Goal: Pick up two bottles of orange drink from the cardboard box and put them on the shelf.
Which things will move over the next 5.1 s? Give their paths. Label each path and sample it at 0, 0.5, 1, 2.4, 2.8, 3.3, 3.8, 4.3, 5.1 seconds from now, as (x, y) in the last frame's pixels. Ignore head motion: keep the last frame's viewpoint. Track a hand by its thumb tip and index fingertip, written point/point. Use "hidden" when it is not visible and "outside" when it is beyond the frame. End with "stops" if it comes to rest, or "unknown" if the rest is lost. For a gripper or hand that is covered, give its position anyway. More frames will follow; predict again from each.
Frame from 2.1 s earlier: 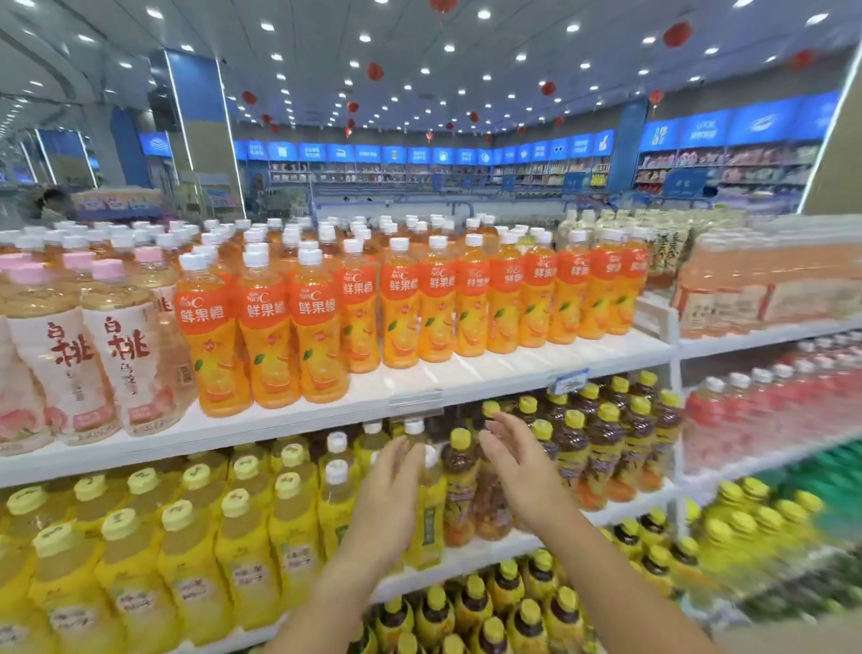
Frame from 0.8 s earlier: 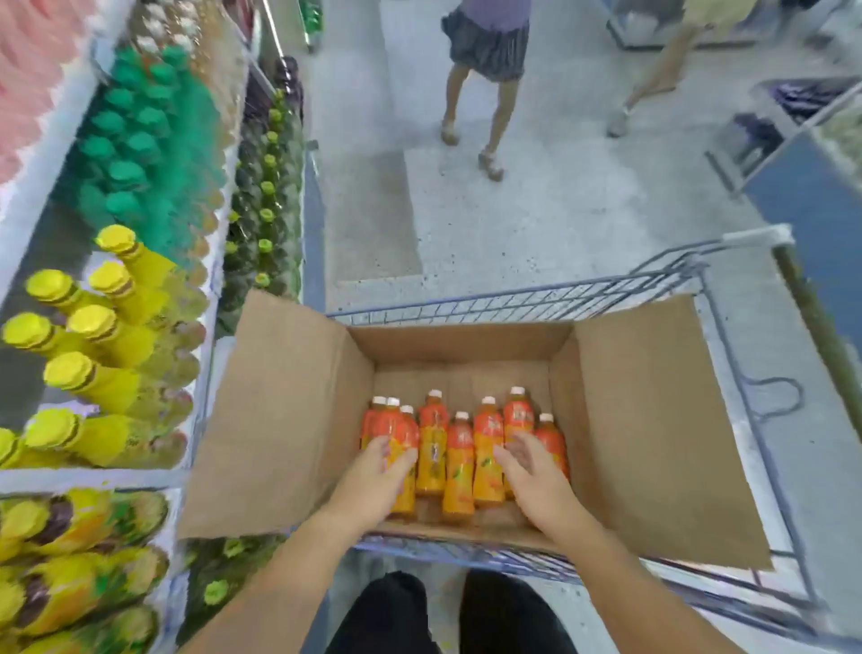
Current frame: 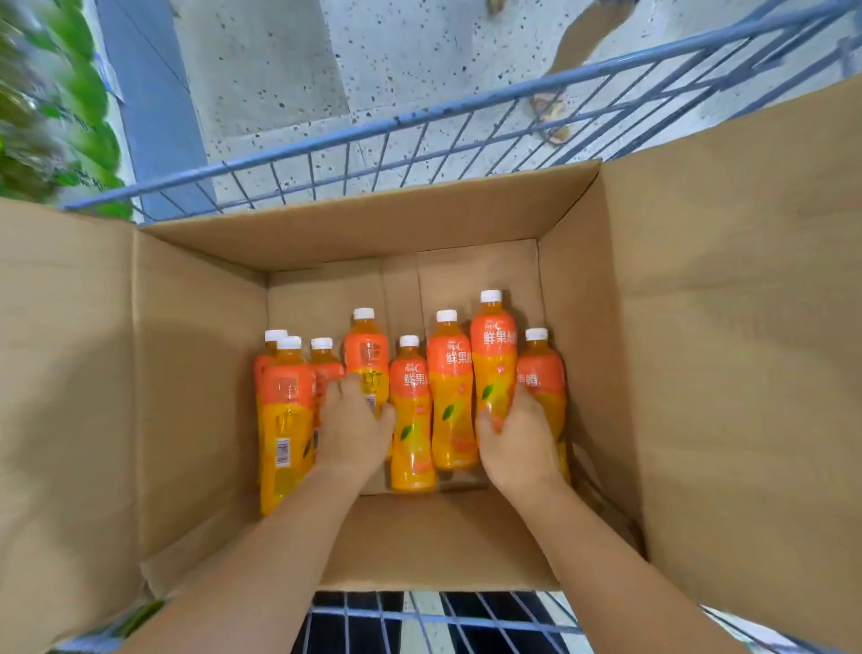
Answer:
orange drink bottle: (366, 371) (372, 386) (375, 382) (389, 417) (363, 407) (242, 385) hidden hidden hidden
orange drink bottle: (494, 367) (499, 373) (503, 375) (483, 422) (483, 413) (457, 354) (169, 248) hidden hidden
left hand: (388, 406)/(363, 386) (389, 379)/(364, 371) (387, 384)/(358, 369) (400, 429)/(377, 379) (379, 436)/(357, 398) (190, 535)/(109, 429) unknown
right hand: (483, 406)/(493, 393) (474, 372)/(503, 373) (481, 368)/(508, 378) (432, 429)/(458, 383) (430, 428)/(452, 382) (291, 463)/(401, 335) unknown

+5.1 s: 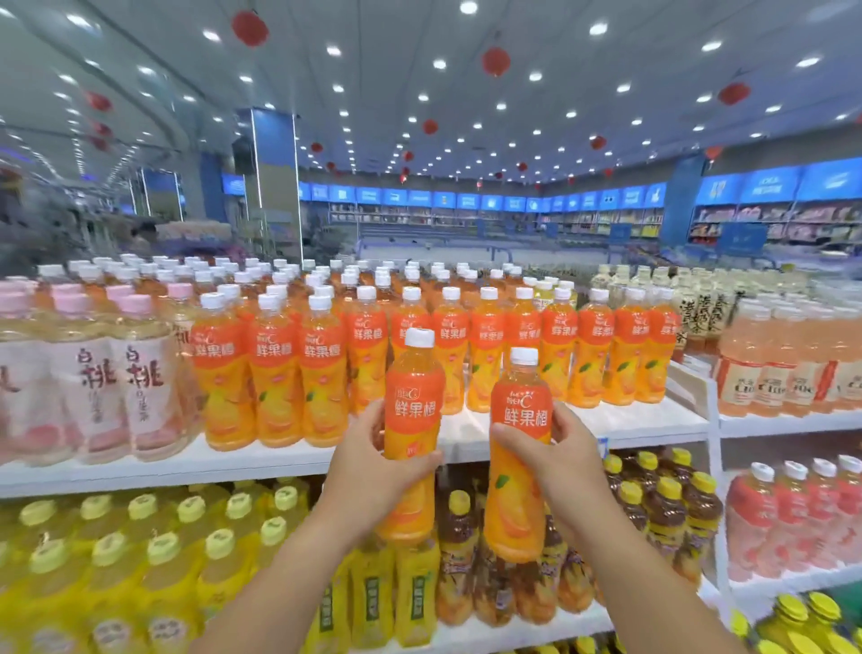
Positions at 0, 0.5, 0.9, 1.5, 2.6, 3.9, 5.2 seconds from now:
orange drink bottle: (411, 437) (395, 387) (385, 368) (373, 366) (370, 363) (370, 364) (369, 373)
orange drink bottle: (517, 456) (464, 375) (439, 365) (430, 366) (416, 363) (416, 363) (414, 371)
left hand: (441, 455)/(415, 405) (421, 395)/(396, 365) (405, 380)/(383, 344) (395, 414)/(377, 397) (386, 418)/(346, 392) (386, 418)/(361, 397) (513, 562)/(501, 535)
right hand: (490, 425)/(509, 401) (437, 362)/(450, 344) (415, 356)/(426, 335) (417, 403)/(421, 382) (408, 409)/(419, 385) (410, 409)/(421, 386) (587, 585)/(588, 552)

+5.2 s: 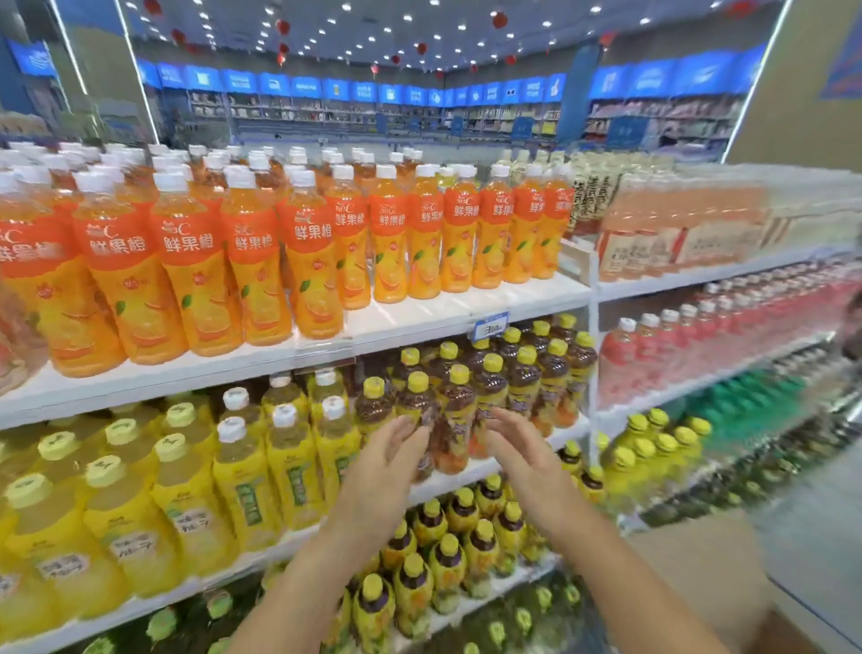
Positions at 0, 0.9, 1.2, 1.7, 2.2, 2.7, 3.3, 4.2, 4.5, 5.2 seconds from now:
orange drink bottle: hidden outside outside outside outside outside outside outside outside (718, 426)
orange drink bottle: hidden outside outside outside outside outside outside outside outside (852, 474)
left hand: (431, 425)/(420, 408) outside outside outside outside outside outside outside outside (754, 447)/(700, 393)
right hand: (497, 433)/(497, 408) outside outside outside outside outside outside outside outside (821, 494)/(833, 469)

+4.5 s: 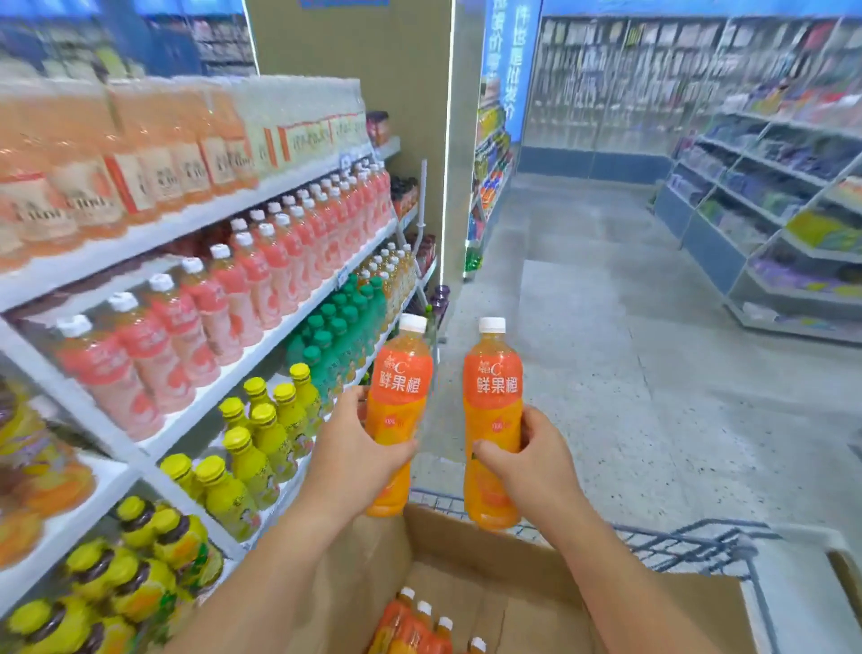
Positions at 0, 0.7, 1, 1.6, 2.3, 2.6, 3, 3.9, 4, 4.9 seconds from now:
orange drink bottle: (395, 417) outside hidden hidden hidden hidden hidden hidden hidden hidden
orange drink bottle: (493, 423) (81, 549) outside hidden hidden hidden hidden hidden hidden hidden
left hand: (423, 443)/(387, 400) outside unknown
right hand: (474, 444)/(489, 421) (58, 596)/(76, 534) outside unknown

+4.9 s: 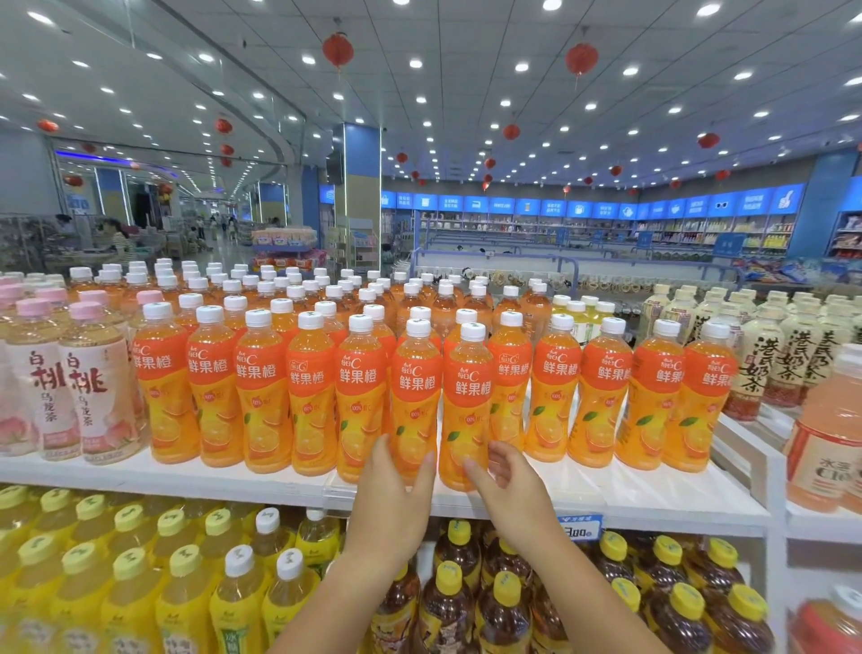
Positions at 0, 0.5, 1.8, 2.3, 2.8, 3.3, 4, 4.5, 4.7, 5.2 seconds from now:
left hand: (432, 449)/(389, 424) (407, 482)/(404, 460) unknown
right hand: (465, 457)/(485, 436) (491, 487)/(506, 464) unknown

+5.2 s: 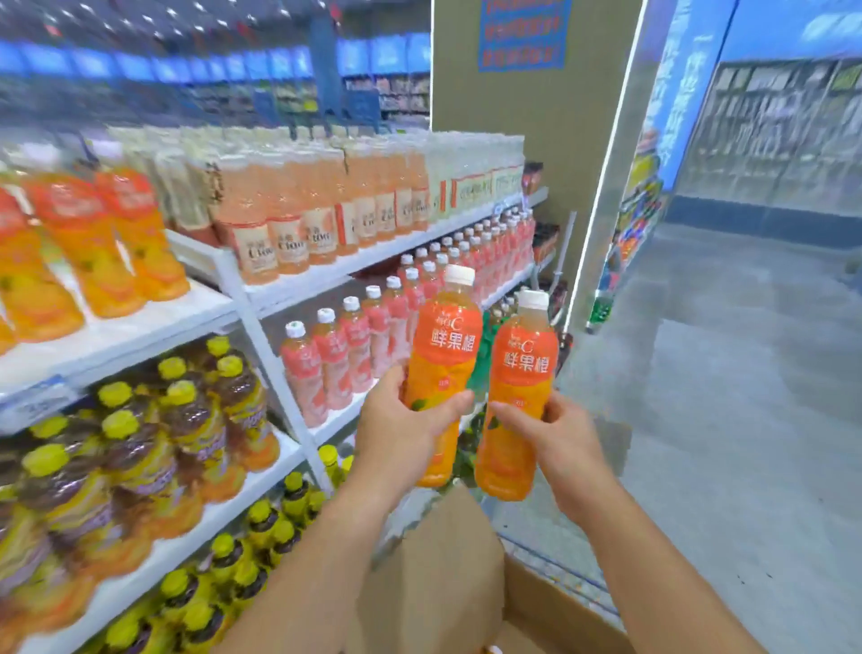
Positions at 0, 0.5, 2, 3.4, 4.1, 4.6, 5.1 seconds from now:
orange drink bottle: (439, 376) (60, 352) outside outside stops
orange drink bottle: (517, 396) (224, 339) outside outside stops
left hand: (463, 395)/(442, 370) (115, 361)/(58, 338) outside outside outside outside outside
right hand: (487, 405)/(492, 396) (195, 359)/(199, 350) outside outside outside outside outside

